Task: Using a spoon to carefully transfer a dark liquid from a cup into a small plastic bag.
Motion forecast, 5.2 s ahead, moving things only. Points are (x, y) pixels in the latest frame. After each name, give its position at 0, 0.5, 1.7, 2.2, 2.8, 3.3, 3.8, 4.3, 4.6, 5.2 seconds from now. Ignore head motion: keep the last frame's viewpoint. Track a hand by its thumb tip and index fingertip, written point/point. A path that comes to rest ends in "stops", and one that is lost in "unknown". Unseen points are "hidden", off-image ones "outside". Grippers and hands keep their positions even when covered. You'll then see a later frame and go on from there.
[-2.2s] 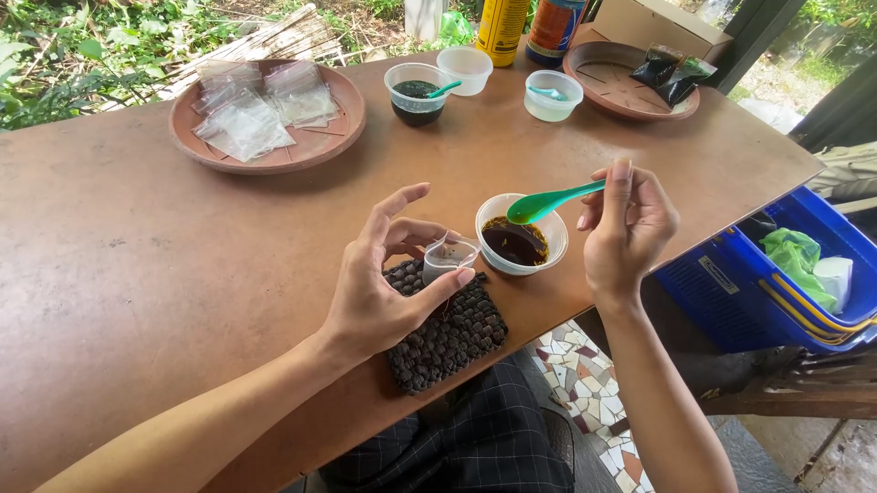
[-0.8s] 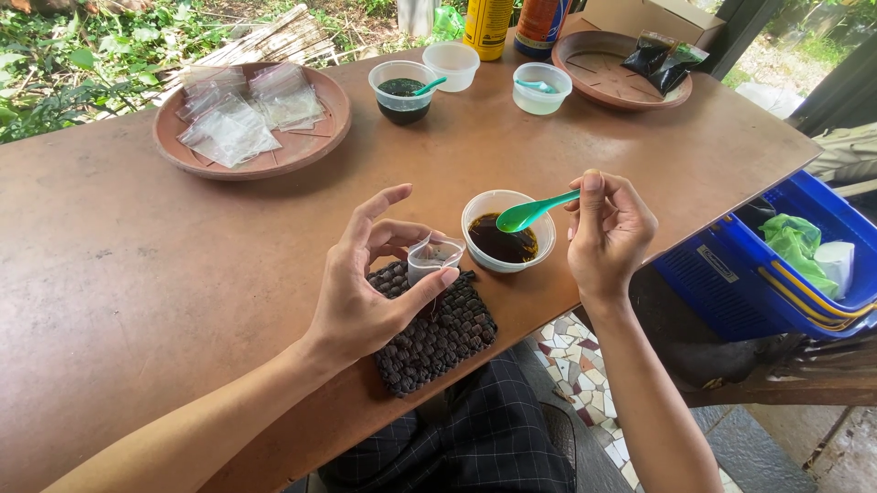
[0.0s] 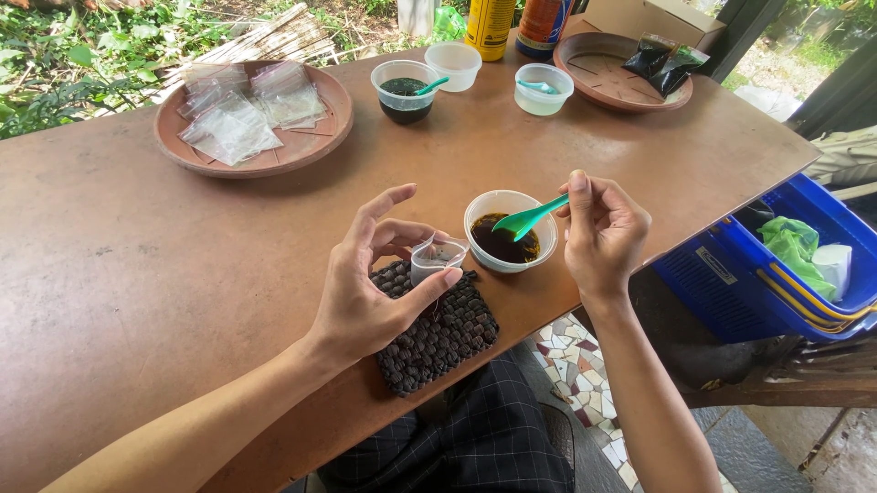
green plastic spoon: (529, 218) (529, 224) (499, 206) (472, 228) (495, 211) (530, 198) (529, 206) (526, 207) (525, 209) (524, 216)
right hand: (580, 173)/(562, 191) (575, 175)/(559, 195) (542, 148)/(530, 172) (523, 164)/(508, 190) (572, 161)/(543, 178) (595, 153)/(569, 171) (588, 165)/(563, 179) (583, 167)/(560, 180) (579, 168)/(559, 182) (572, 167)/(554, 186)

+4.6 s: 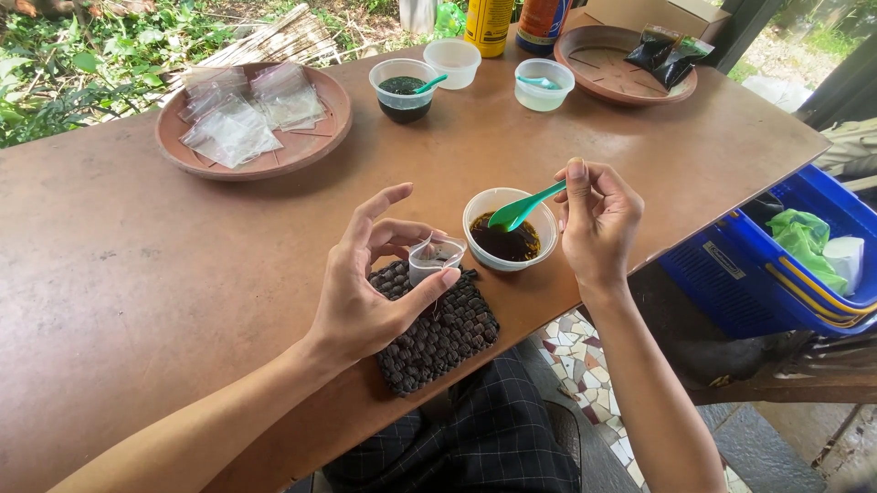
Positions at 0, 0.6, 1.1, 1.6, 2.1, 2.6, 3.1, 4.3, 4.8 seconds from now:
right hand: (577, 164)/(557, 178) (571, 163)/(553, 182) (568, 163)/(552, 183) (570, 163)/(553, 182) (566, 165)/(552, 182) (567, 164)/(551, 184) (569, 164)/(552, 182) (565, 182)/(549, 191) (574, 181)/(560, 186)

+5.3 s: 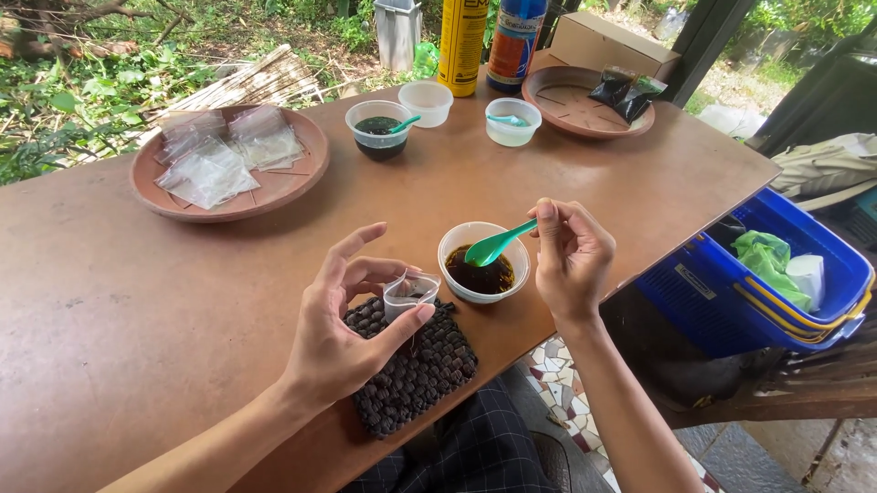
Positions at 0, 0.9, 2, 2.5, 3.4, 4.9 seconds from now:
green plastic spoon: (497, 244) (502, 244) (442, 259) (455, 248) (505, 233) (494, 238)
right hand: (545, 207)/(530, 217) (536, 194)/(523, 222) (491, 199)/(477, 226) (522, 209)/(504, 218) (552, 207)/(540, 214) (539, 201)/(527, 214)

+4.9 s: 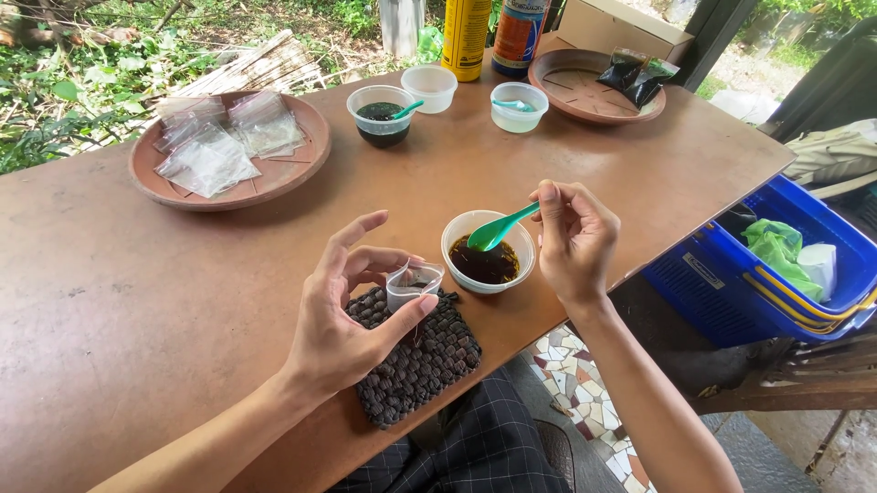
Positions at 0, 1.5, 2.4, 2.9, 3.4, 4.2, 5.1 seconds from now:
green plastic spoon: (499, 227) (466, 229) (449, 248) (509, 218) (506, 225) (501, 238) (466, 234)
right hand: (545, 189)/(533, 202) (507, 167)/(492, 200) (512, 202)/(493, 215) (564, 179)/(545, 195) (553, 192)/(538, 203) (539, 184)/(525, 212) (509, 167)/(495, 202)

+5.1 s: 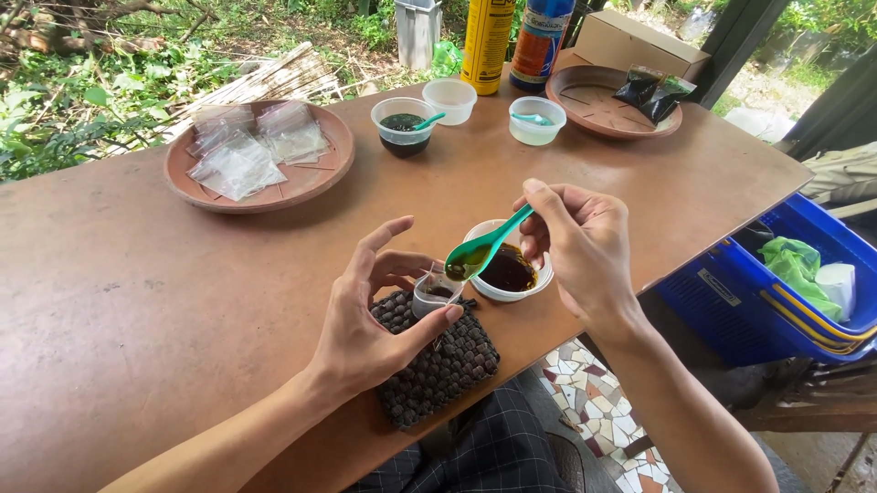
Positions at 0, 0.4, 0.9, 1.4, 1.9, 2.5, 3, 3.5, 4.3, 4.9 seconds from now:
green plastic spoon: (486, 244) (468, 255) (466, 259) (530, 224) (526, 245) (524, 241) (517, 245) (517, 250) (493, 240) (473, 254)
right hand: (531, 180)/(515, 214) (522, 192)/(506, 222) (519, 234)/(512, 243) (594, 187)/(573, 205) (574, 221)/(562, 230) (573, 216)/(562, 225) (562, 203)/(549, 223) (558, 199)/(542, 226) (538, 180)/(521, 209) (530, 231)/(521, 236)

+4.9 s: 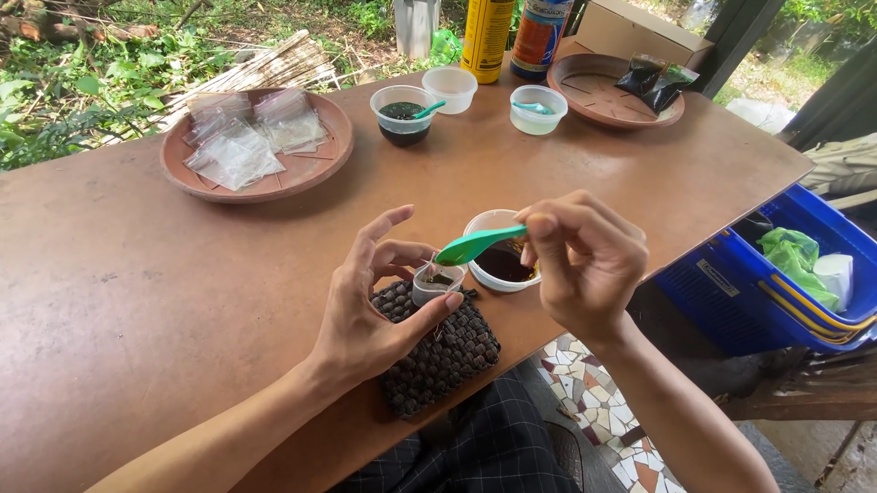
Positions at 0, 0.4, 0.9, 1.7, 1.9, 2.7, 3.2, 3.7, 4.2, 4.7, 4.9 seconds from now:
green plastic spoon: (474, 244) (530, 214) (525, 248) (534, 229) (527, 229) (525, 237) (521, 237) (524, 241) (533, 221) (480, 232) (472, 243)
right hand: (532, 221)/(522, 226) (599, 177)/(573, 194) (560, 209)/(548, 226) (596, 201)/(579, 210) (581, 205)/(565, 211) (577, 197)/(561, 212) (566, 189)/(551, 206) (560, 186)/(545, 213) (573, 167)/(558, 195) (525, 166)/(508, 198) (526, 177)/(508, 208)

